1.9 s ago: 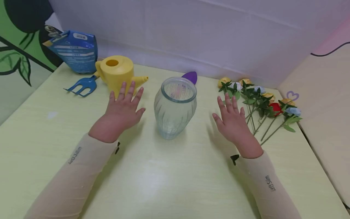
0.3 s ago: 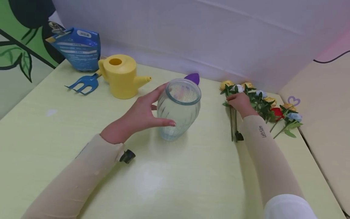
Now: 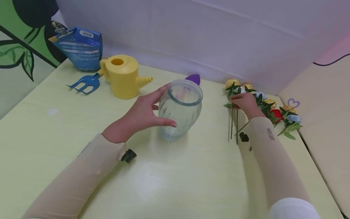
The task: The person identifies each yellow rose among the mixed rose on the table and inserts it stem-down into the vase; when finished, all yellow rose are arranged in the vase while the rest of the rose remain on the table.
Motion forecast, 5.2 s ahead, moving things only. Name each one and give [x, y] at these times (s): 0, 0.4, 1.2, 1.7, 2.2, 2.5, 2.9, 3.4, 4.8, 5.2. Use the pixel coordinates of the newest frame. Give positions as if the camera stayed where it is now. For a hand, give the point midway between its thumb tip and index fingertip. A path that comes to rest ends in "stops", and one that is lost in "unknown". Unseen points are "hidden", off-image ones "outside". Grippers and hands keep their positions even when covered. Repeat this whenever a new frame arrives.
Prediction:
yellow rose: [232, 87] [247, 63] [238, 11] [210, 10] [188, 15] [182, 33] [172, 57] [172, 59] [180, 54] [180, 54]
right hand: [225, 98] [234, 78] [222, 29] [195, 35] [178, 55] [175, 73] [171, 83] [170, 84] [248, 67] [253, 77]

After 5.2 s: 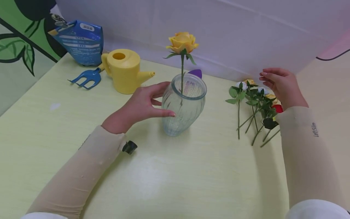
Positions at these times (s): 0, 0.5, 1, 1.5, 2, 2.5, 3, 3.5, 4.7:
yellow rose: [249, 85] [249, 85] [249, 85] [249, 85] [248, 84] [253, 82] [266, 74] [272, 70] [256, 25]
right hand: [256, 72] [249, 91] [246, 102] [243, 105] [243, 106] [246, 103] [251, 95] [255, 93] [238, 56]

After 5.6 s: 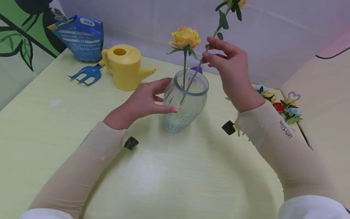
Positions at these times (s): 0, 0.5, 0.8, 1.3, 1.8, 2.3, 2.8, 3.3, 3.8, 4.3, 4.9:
yellow rose: [232, 6] [221, 14] [217, 36] [202, 45] [205, 46] stops
right hand: [200, 46] [190, 68] [197, 60] [190, 65] [192, 69] [226, 63] [266, 69] [275, 85] [265, 99] [258, 104] unknown

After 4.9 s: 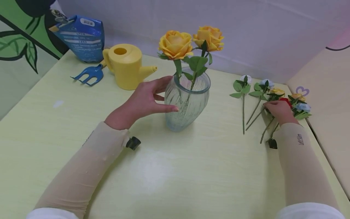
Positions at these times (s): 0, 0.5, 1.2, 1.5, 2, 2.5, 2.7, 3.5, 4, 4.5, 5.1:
yellow rose: hidden hidden [286, 81] [283, 73] [285, 59] [285, 41] [287, 32] [272, 19] [261, 24] [273, 26] [264, 24]

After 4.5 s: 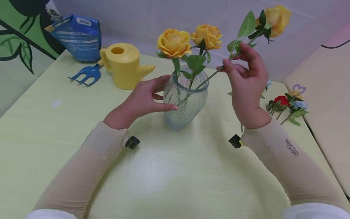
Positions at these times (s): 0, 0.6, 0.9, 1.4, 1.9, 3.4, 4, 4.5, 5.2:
yellow rose: [271, 24] [262, 22] [247, 32] [226, 38] [217, 45] [210, 42] stops
right hand: [225, 53] [214, 59] [207, 67] [204, 62] [198, 69] [204, 61] [248, 63] [286, 71] [290, 104]

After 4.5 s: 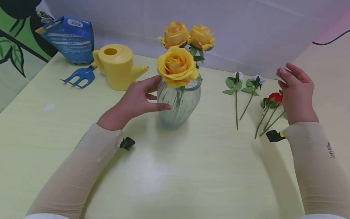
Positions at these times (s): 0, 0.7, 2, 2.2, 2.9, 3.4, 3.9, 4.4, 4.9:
yellow rose: [286, 93] [286, 93] [291, 97] [292, 97] [302, 91] [297, 72] [284, 42] [298, 12] [271, 10]
right hand: [278, 68] [283, 101] unknown

